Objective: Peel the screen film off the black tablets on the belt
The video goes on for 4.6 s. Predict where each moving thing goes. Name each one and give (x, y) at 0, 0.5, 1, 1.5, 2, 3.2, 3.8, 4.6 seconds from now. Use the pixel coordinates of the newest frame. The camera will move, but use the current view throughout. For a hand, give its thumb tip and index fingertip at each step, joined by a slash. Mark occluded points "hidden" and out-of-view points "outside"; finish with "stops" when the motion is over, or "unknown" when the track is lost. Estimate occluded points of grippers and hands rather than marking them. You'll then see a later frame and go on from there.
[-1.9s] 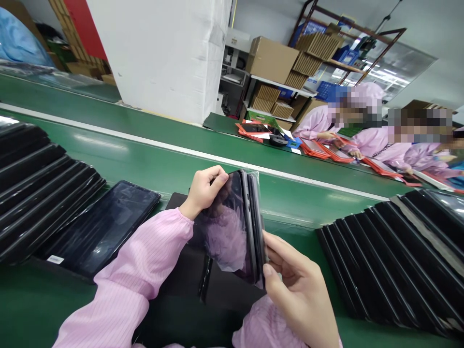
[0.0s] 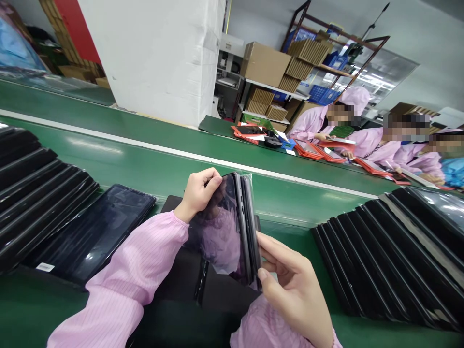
right hand: (256, 268)/(249, 229) (257, 265)/(245, 226) (255, 264)/(244, 230) (249, 266)/(242, 235) (250, 265)/(246, 230) (253, 240)/(237, 259) (258, 264)/(235, 236) (261, 262)/(236, 242)

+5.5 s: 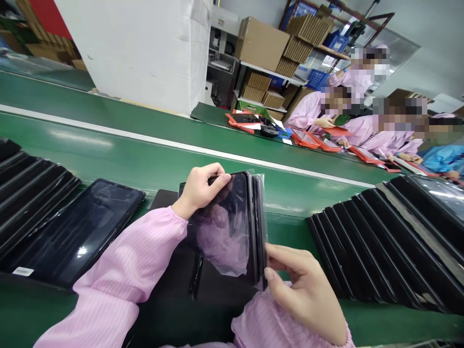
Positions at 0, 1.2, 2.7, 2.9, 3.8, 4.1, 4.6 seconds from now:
black tablet with clear film: (259, 230) (258, 228) (254, 214) (247, 217) (237, 226) (222, 244) (224, 241)
black tablet with clear film: (223, 227) (222, 225) (222, 214) (218, 215) (209, 224) (197, 242) (197, 242)
left hand: (231, 173)/(219, 184) (229, 171)/(218, 183) (224, 165)/(214, 179) (219, 162)/(209, 178) (209, 164)/(204, 179) (195, 172)/(202, 183) (194, 171)/(201, 185)
right hand: (266, 267)/(243, 255) (265, 266)/(242, 247) (253, 263)/(248, 227) (245, 264)/(242, 226) (234, 282)/(225, 247) (217, 309)/(206, 243) (203, 301)/(206, 213)

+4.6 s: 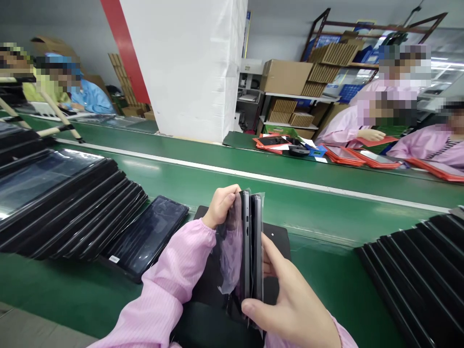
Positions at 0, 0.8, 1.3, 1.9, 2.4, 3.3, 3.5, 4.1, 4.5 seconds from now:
black tablet with clear film: (257, 251) (262, 268) (261, 270) (261, 274) (248, 280) (229, 225) stops
black tablet with clear film: (236, 249) (238, 263) (239, 265) (239, 268) (229, 282) (217, 229) stops
left hand: (233, 193)/(235, 203) (241, 202)/(239, 206) (241, 206)/(240, 201) (243, 208)/(246, 216) unknown
right hand: (243, 297)/(243, 225) (245, 298)/(247, 233) (248, 313)/(246, 239) (242, 314)/(244, 240) (223, 321)/(227, 249) (227, 291)/(215, 242) (228, 289)/(218, 243) (230, 292)/(218, 247) (235, 296)/(218, 243)

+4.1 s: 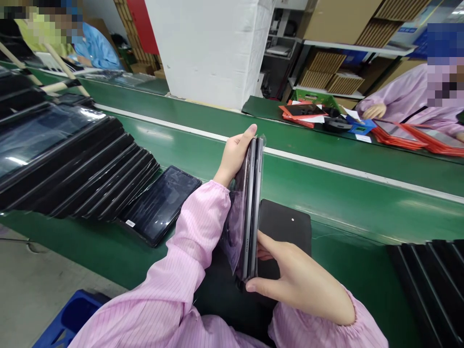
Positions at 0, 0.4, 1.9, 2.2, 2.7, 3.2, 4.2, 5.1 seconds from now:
black tablet with clear film: (255, 211) (254, 211) (261, 205) (260, 207) (257, 213) (261, 224) (247, 259) (254, 278)
black tablet with clear film: (241, 211) (240, 212) (242, 209) (242, 210) (241, 216) (244, 226) (234, 258) (238, 272)
left hand: (256, 122)/(248, 152) (256, 122)/(248, 151) (259, 124)/(243, 153) (260, 124)/(241, 152) (263, 122)/(250, 155) (273, 123)/(262, 159) (263, 174)/(269, 170) (252, 194)/(259, 166)
right hand: (248, 283)/(237, 231) (253, 287)/(237, 228) (257, 249)/(259, 260) (253, 272)/(247, 248) (248, 266)/(252, 267) (246, 284)/(256, 276) (260, 210)/(267, 171) (268, 227)/(286, 185)

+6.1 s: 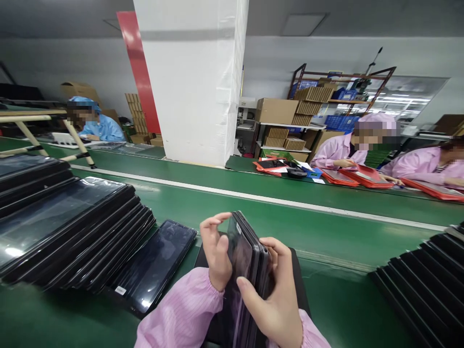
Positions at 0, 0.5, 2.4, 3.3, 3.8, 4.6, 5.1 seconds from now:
black tablet with clear film: (255, 278) (258, 284) (252, 296) (227, 256) (229, 259) (221, 260) (270, 284)
black tablet with clear film: (241, 276) (240, 282) (212, 300) hidden hidden hidden (213, 273)
left hand: (224, 233)/(221, 220) (229, 217)/(235, 222) (198, 277)/(221, 258) (220, 296)/(221, 288) (215, 296)/(220, 281) (207, 285)/(208, 277) (216, 289)/(213, 283)
right hand: (245, 273)/(260, 241) (246, 337)/(262, 265) (269, 288)/(268, 272) (197, 296)/(191, 306) unknown

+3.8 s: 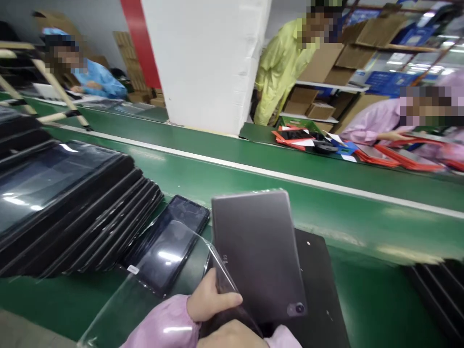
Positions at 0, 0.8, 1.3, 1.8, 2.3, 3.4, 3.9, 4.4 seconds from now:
black tablet with clear film: (257, 256) (241, 256) (296, 283) (326, 301) (317, 301) (323, 300) stops
black tablet with clear film: hidden hidden (236, 266) (221, 243) (236, 256) (253, 269) (273, 282) hidden
left hand: (243, 300)/(243, 275) (232, 285)/(229, 268) (242, 290)/(234, 275) (214, 263)/(212, 258) (224, 275)/(222, 259) (234, 308)/(231, 287) (239, 333)/(240, 298) unknown

